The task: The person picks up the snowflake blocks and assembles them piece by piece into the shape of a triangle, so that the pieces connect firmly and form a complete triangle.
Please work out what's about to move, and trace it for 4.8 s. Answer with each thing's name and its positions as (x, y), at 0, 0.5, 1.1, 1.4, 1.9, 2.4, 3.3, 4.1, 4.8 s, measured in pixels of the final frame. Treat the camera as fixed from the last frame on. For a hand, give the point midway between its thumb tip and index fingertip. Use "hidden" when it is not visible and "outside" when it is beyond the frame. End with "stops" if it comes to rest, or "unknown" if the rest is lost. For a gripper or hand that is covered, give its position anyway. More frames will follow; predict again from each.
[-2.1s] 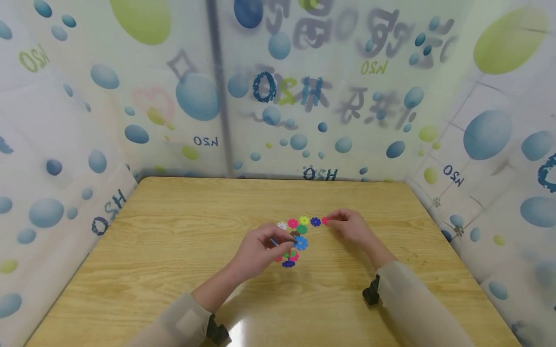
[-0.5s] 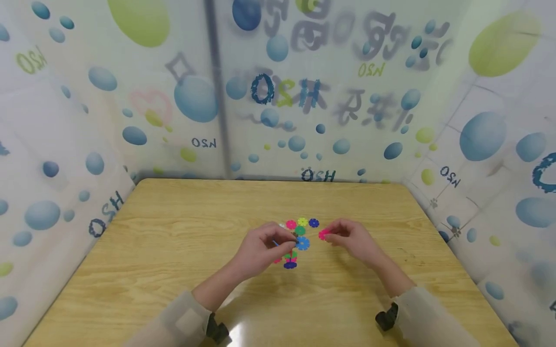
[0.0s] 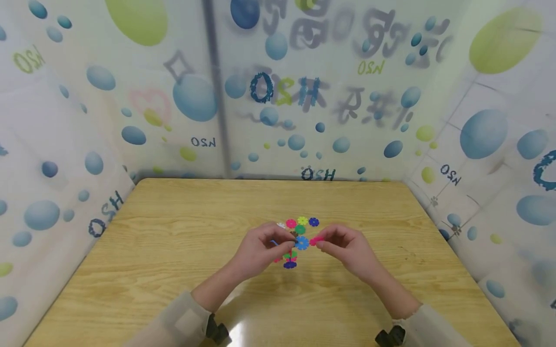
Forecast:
pink snowflake block: (316, 241) (315, 242) (313, 242) stops
right hand: (313, 241) (311, 243) (308, 244) (308, 246) (305, 244) (303, 244) (314, 220) stops

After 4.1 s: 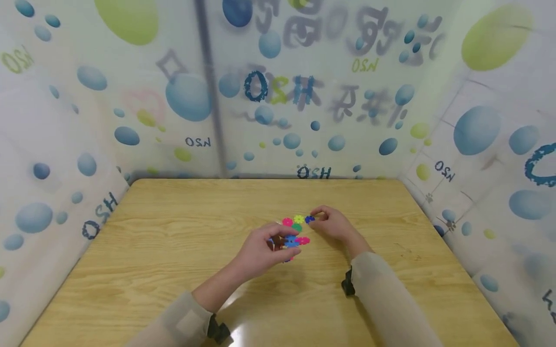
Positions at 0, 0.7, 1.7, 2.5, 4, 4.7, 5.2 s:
pink snowflake block: (303, 241) (304, 241) (301, 239) (299, 239) (295, 239) (292, 238) (289, 238)
dark blue snowflake block: (309, 219) (313, 221) (315, 236) (311, 237) (303, 239) stops
right hand: (305, 220) (309, 221) (313, 233) (309, 233) (299, 239) stops

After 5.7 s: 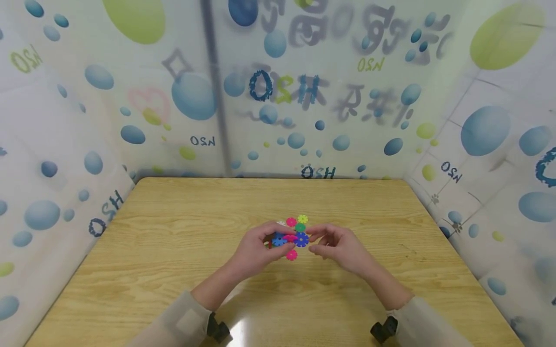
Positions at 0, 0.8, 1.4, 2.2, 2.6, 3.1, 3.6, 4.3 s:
yellow snowflake block: (302, 220) (302, 220) (307, 225) (313, 227) (319, 231) (314, 233) (310, 235) (309, 236)
right hand: (303, 240) (301, 223) (306, 226) (308, 228) (315, 230) (311, 232) (307, 236) (305, 239)

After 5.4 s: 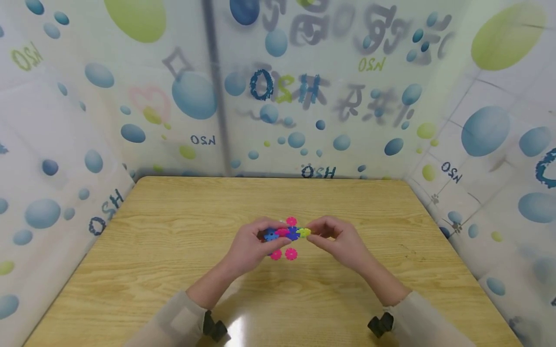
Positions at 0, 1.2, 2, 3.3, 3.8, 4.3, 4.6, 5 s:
right hand: (302, 234) (296, 234) (300, 233) (314, 229) (312, 230) stops

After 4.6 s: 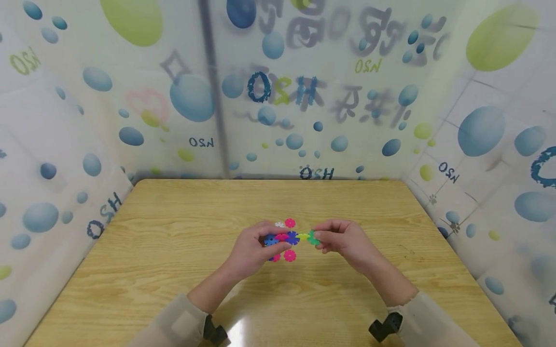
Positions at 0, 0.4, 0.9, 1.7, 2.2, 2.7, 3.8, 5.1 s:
multicolored snowflake block chain: (271, 241) (272, 241) (271, 240) (268, 238) (268, 238) (268, 238) (285, 236) (276, 253)
pink snowflake block: (282, 237) (283, 237) (283, 236) (275, 225) (271, 215) (277, 215) hidden (286, 258)
dark blue snowflake block: (293, 238) (294, 238) (293, 237) (285, 225) (280, 212) (286, 209) (302, 243) (294, 262)
yellow snowflake block: (303, 236) (304, 236) (303, 236) (296, 222) (289, 206) (294, 204) hidden (304, 266)
green snowflake block: (314, 237) (313, 237) (313, 238) (307, 220) (299, 202) (304, 201) hidden (311, 271)
left hand: (286, 239) (287, 239) (286, 239) (277, 226) (269, 215) (270, 216) (279, 230) (277, 228)
right hand: (310, 234) (309, 234) (308, 233) (304, 234) (281, 256) (281, 265) (289, 233) (294, 228)

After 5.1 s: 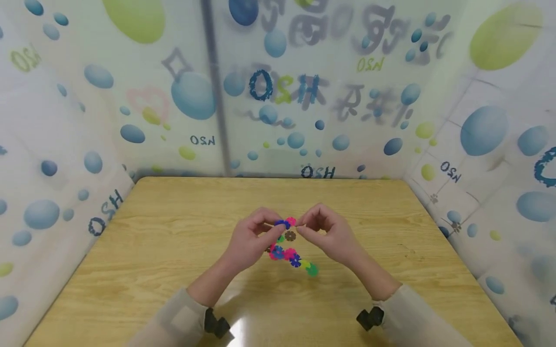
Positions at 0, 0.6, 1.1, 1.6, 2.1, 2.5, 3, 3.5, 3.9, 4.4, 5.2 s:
pink snowflake block: (291, 253) (291, 253) (301, 245) (298, 233) (297, 235) (297, 235) (297, 233) (294, 235) (288, 231) (282, 230) (287, 232)
left hand: (279, 227) (270, 226) (275, 228) (280, 229) (283, 232) (282, 232) (284, 231) (290, 236) (285, 233) (278, 231) (283, 233)
right hand: (296, 227) (286, 252) (297, 243) (297, 229) (296, 232) (296, 232) (295, 229) (292, 230) (294, 230) (291, 234) (294, 236)

